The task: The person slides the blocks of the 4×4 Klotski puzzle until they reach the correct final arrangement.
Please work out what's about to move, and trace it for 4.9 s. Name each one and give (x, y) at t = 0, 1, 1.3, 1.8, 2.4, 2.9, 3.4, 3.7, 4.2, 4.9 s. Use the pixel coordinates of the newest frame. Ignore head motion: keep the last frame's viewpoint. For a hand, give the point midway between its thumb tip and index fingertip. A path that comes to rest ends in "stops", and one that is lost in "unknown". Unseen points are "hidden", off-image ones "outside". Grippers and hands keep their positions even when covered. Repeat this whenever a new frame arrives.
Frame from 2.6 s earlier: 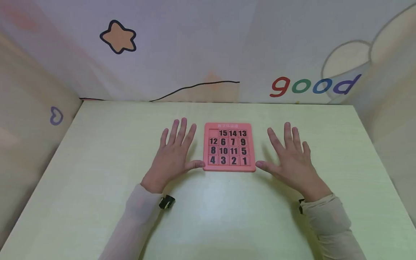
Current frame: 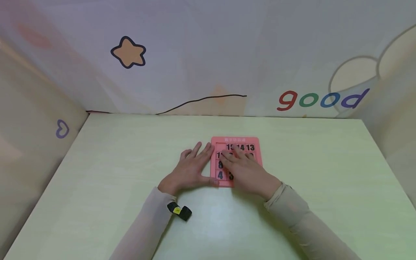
pink number 12 tile: (220, 156) (221, 149) stops
pink number 8 tile: (220, 165) (220, 165) (220, 165) (220, 165) (220, 165) (220, 162) (220, 157) stops
right hand: (226, 165) (223, 156) (222, 154) (225, 164) (227, 172) (227, 170) (226, 165) (226, 163) (228, 176) (227, 180)

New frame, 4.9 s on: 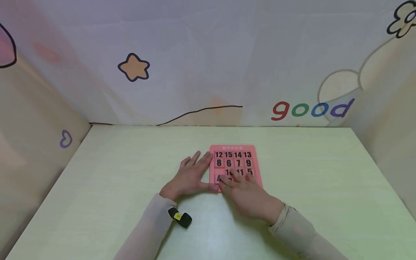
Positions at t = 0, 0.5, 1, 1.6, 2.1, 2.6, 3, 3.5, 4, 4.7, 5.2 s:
pink number 3 tile: (229, 181) hidden hidden (230, 181) (224, 181) (220, 181) stops
right hand: (226, 186) (226, 179) (228, 182) (235, 185) (229, 185) (226, 186) (237, 187) (245, 187) (246, 187) (245, 187) (241, 187)

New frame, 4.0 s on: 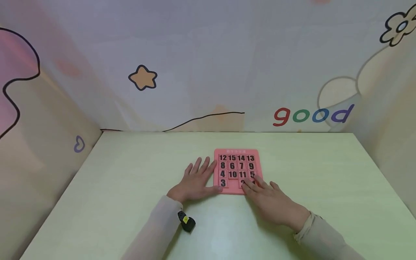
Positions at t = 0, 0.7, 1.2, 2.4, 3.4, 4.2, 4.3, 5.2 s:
pink number 2 tile: (243, 183) (243, 184) (239, 183) (233, 184) stops
pink number 1 tile: (254, 183) hidden hidden (254, 184) (244, 184) stops
right hand: (248, 190) (247, 189) (243, 190) (254, 190) (245, 190) (254, 185) (255, 184) (253, 181)

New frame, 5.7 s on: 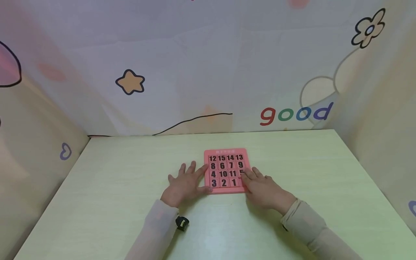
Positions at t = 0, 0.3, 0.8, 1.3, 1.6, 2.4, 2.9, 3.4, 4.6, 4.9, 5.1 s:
pink number 5 tile: (242, 173) (242, 174) (242, 174) (244, 182) stops
pink number 9 tile: (240, 165) (240, 165) (240, 165) (240, 165) (240, 165) (241, 167) (242, 173) (242, 173) (242, 173) hidden hidden
right hand: (243, 179) (243, 179) (243, 180) (244, 187) (242, 186) (235, 175) (238, 182) (235, 167) (233, 167) (227, 163) (228, 163)

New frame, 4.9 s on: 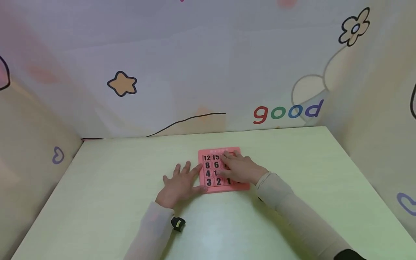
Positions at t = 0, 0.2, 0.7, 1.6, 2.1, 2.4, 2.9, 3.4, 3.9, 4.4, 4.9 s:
pink number 8 tile: (207, 165) (207, 165) (207, 165) (207, 165) (207, 165) (207, 165) (207, 165) (207, 165) (206, 162) (206, 159) (205, 155)
pink number 14 tile: (225, 157) (225, 156) (233, 154) hidden hidden (227, 155) stops
pink number 15 tile: (216, 157) (216, 157) (216, 157) (221, 155) (223, 153) (222, 154) (221, 155) stops
right hand: (221, 162) (223, 162) (233, 161) (218, 162) (221, 159) (211, 160) (214, 161) (217, 162) (210, 170) (209, 166) (209, 164)

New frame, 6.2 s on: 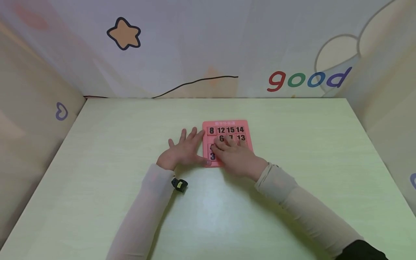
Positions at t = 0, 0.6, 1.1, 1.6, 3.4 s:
pink number 4 tile: (213, 148) (212, 144) (212, 141) stops
pink number 3 tile: (213, 157) (213, 157) (213, 157) (213, 157) (202, 158)

